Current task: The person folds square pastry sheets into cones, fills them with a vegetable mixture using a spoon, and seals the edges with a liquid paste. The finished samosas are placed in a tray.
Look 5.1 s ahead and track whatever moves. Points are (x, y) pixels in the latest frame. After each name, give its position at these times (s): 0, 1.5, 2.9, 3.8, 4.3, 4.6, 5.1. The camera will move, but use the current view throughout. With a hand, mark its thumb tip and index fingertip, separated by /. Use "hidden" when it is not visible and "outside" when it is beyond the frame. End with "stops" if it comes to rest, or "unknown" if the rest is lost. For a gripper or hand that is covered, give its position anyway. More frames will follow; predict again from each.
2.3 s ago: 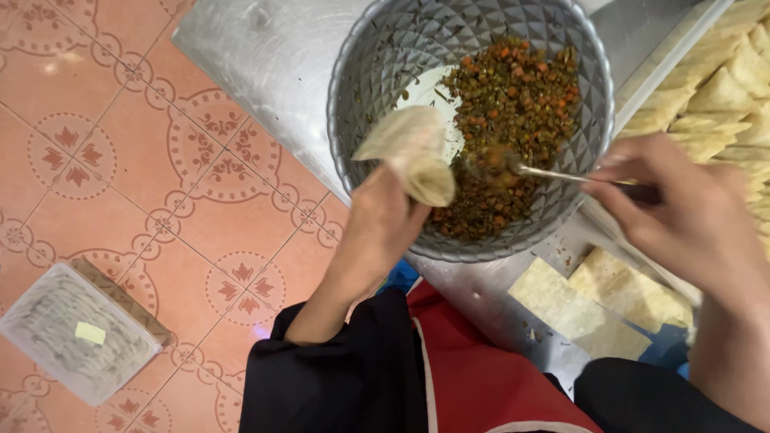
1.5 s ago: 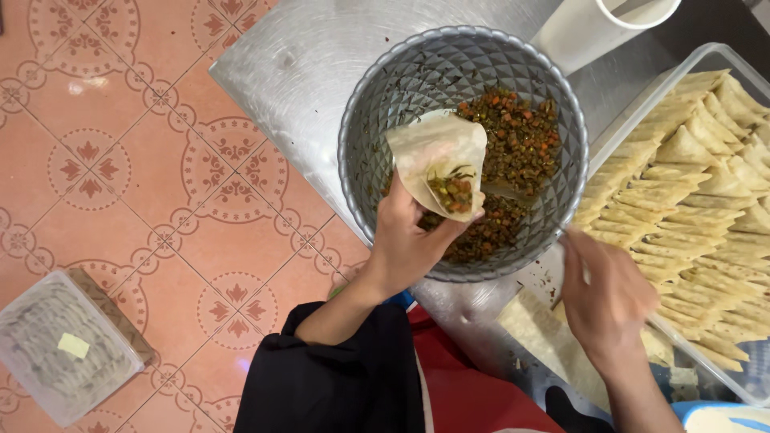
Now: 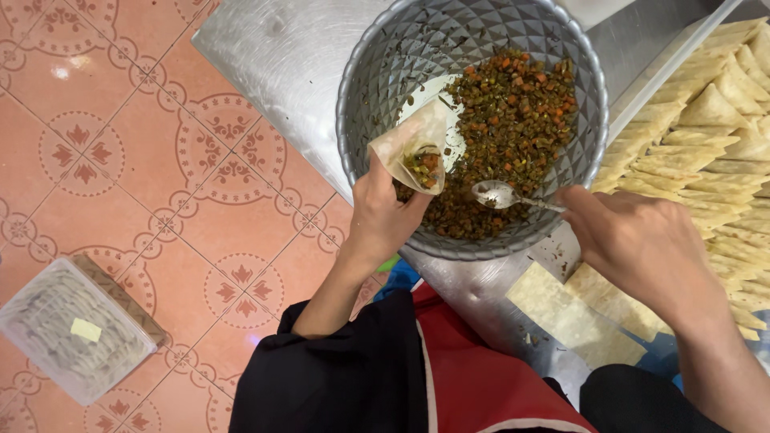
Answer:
metal spoon: (539, 203) hidden (554, 214) stops
pastry sheet samosa wrapper: (413, 150) (517, 213) (729, 362) (694, 344) (684, 334) (696, 350) (678, 357)
left hand: (435, 178)/(407, 135) (524, 245)/(519, 179) outside (681, 365)/(685, 344) (663, 351)/(699, 339) (691, 361)/(693, 349) (681, 396)/(706, 401)
right hand: (573, 213)/(574, 204) (535, 268)/(543, 206) (655, 352)/(681, 336) (690, 371)/(718, 358) (696, 386)/(740, 359) (661, 368)/(739, 374) (680, 372)/(690, 359)

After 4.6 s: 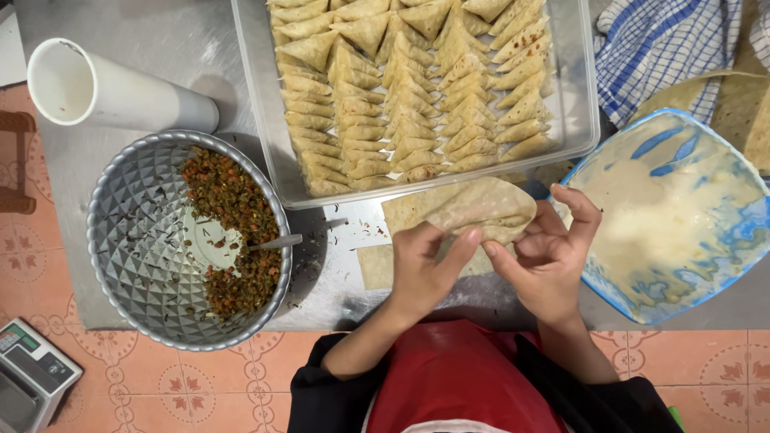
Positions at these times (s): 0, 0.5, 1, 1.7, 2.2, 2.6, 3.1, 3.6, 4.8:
pastry sheet samosa wrapper: (487, 210) (484, 229) (507, 242) (508, 271) (529, 218) (556, 253) (551, 268) (542, 250) (533, 234)
left hand: (477, 232)/(479, 215) (480, 275)/(492, 265) (510, 271)/(492, 244) (504, 293)/(535, 251) (538, 250)/(531, 204) (557, 282)/(564, 224) (548, 306)/(573, 245) (544, 285)/(553, 232) (539, 249)/(545, 198)
right hand: (490, 248)/(554, 189) (531, 227)/(546, 198) (505, 261)/(557, 213) (531, 289)/(531, 267) outside/(725, 251) (640, 248)/(555, 234) (723, 247)/(605, 237) (713, 333)/(614, 276) (556, 251)/(615, 218)

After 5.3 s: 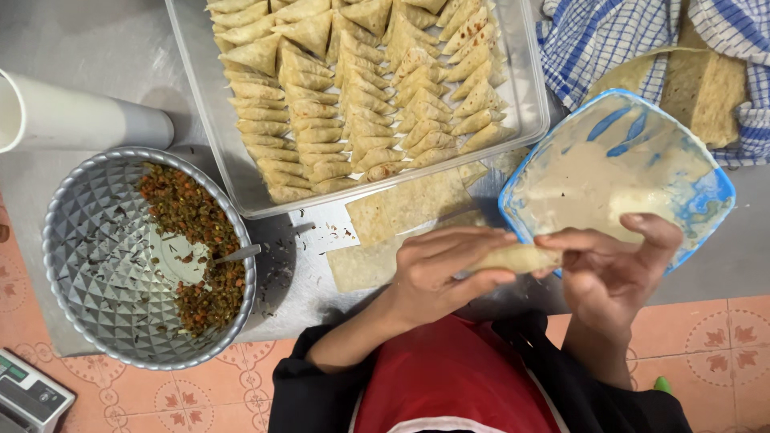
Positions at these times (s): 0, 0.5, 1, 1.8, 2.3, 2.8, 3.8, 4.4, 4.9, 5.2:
pastry sheet samosa wrapper: (515, 257) (506, 245) (597, 139) (499, 143) (472, 147) stops
pastry sheet samosa wrapper: (379, 262) (379, 262) (379, 262) (379, 262) (379, 262) (399, 265) (348, 258) (320, 291) (279, 302) (260, 299)
left hand: (515, 278)/(513, 234) (506, 256)/(498, 221) (487, 114)/(506, 97) (498, 107)/(518, 100) (489, 100)/(506, 89) (410, 314)/(397, 301) (391, 256)/(377, 226) (356, 258)/(351, 206) (331, 270)/(314, 236) (321, 281)/(310, 249)
right hand: (569, 264)/(626, 221) (527, 266)/(572, 228) (600, 161)/(645, 117) (531, 146)/(510, 106) (511, 126)/(514, 85) (471, 249)/(479, 233) (441, 215)/(477, 172) (444, 257)/(466, 195) (434, 246)/(416, 178) (405, 242)/(412, 185)

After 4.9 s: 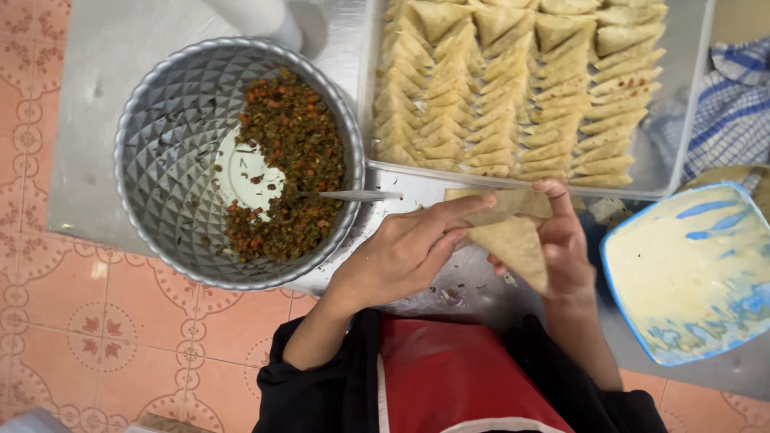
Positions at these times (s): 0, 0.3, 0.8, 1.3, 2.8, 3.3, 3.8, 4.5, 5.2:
metal spoon: (332, 195) (332, 195) (332, 195) (332, 195) (282, 151) (313, 155) (299, 152) (331, 179) (287, 183)
pastry sheet samosa wrapper: (511, 244) (472, 234) (419, 274) (301, 269) (228, 185) (208, 193) (180, 211) (203, 228) (237, 207)
left hand: (464, 237)/(486, 197) (439, 245)/(458, 209) (394, 286)/(411, 270) (345, 283)/(338, 251) (282, 199)/(243, 176) (281, 209)/(233, 172) (248, 220)/(204, 194) (267, 236)/(234, 210) (282, 256)/(234, 213)
right hand: (547, 252)/(538, 185) (496, 239)/(541, 189) (476, 254)/(461, 231) (325, 184)/(302, 153) (306, 154)/(314, 141) (351, 166)/(357, 172) (333, 148)/(319, 125) (343, 193)/(327, 175) (341, 214)/(331, 176)

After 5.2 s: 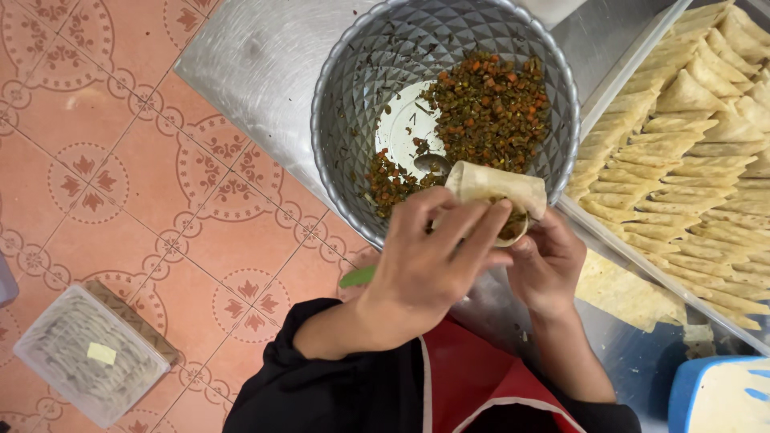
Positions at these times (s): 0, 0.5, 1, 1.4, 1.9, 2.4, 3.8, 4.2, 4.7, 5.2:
pastry sheet samosa wrapper: (499, 201) (510, 193) (525, 185) (496, 192) (510, 196) (507, 199) (675, 376) (667, 372) (670, 382) (691, 391)
left hand: (502, 263)/(500, 207) (500, 241)/(487, 223) (505, 225)/(496, 175) (505, 234)/(494, 195) (506, 240)/(501, 192) (489, 257)/(521, 220) (663, 431)/(672, 386) (657, 379)/(665, 353) (656, 400)/(672, 377) (682, 417)/(701, 386)
right hand: (521, 241)/(522, 201) (533, 231)/(539, 192) (521, 222)/(560, 190) (537, 234)/(578, 181) (520, 225)/(576, 184) (536, 213)/(585, 169) (666, 387)/(727, 361) (655, 389)/(715, 406) (688, 411)/(729, 415) outside

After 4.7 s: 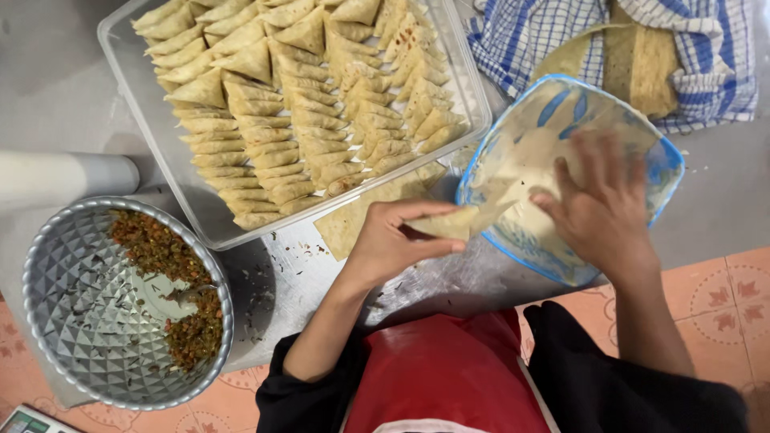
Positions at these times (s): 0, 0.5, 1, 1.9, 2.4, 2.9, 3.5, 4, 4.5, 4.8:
pastry sheet samosa wrapper: (460, 219) (462, 218) (458, 228) (427, 241) (439, 231) (423, 228) (435, 220) (467, 260) (443, 254) (435, 267)
left hand: (460, 248)/(461, 211) (471, 250)/(471, 200) (478, 266)/(480, 191) (433, 294)/(434, 211) (445, 278)/(448, 198) (425, 279)/(425, 186) (445, 262)/(414, 168) (443, 282)/(442, 225) (446, 277)/(445, 256) (444, 292)/(453, 286)
right hand: (539, 196)/(562, 163) (671, 229)/(585, 211) (477, 267)/(463, 184) (563, 219)/(561, 194) (693, 256)/(565, 237) (580, 228)/(483, 237) (475, 252)/(511, 201) (488, 245)/(522, 186) (500, 241)/(518, 192) (485, 261)/(471, 195)

